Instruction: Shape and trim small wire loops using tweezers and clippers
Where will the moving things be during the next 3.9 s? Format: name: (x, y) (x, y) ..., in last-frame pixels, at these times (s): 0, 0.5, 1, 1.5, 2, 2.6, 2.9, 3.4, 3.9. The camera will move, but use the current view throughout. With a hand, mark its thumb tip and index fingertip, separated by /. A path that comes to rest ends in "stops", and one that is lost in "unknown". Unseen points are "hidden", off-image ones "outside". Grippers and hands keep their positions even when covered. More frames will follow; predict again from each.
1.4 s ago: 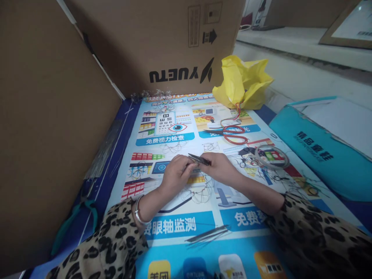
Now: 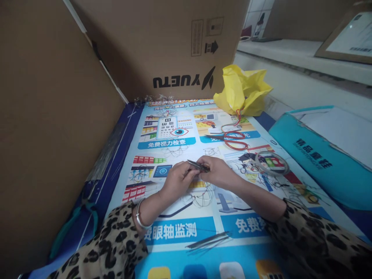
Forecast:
yellow-handled pliers: (202, 167) (201, 167) (204, 165) (201, 162) (199, 164) (212, 151) (209, 157) (213, 151) (204, 163)
thin wire loop frame: (197, 178) (197, 178) (197, 177) (194, 174) (192, 176) (191, 174) (190, 174) (187, 172) (184, 171)
left hand: (197, 170)/(197, 173) (195, 170)/(197, 173) (195, 171)/(195, 169) (192, 170)/(190, 166) (194, 168)/(190, 169) (190, 166)/(185, 166) (188, 167)/(184, 165) (185, 164)/(182, 162) (185, 163)/(181, 162)
right hand: (202, 175)/(198, 170) (202, 174)/(198, 170) (200, 170)/(199, 168) (195, 167)/(194, 164) (195, 169)/(193, 166) (204, 151)/(200, 153) (207, 148)/(204, 155) (211, 151)/(202, 150) (206, 164)/(200, 159)

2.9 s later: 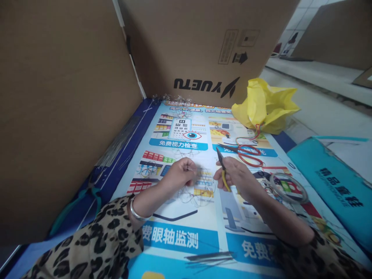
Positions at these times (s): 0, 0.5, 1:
yellow-handled pliers: (223, 167) (228, 161) (216, 172)
thin wire loop frame: (200, 181) (197, 177) (194, 176)
right hand: (222, 158)/(217, 164) (226, 161)/(215, 158) (218, 174)/(212, 167)

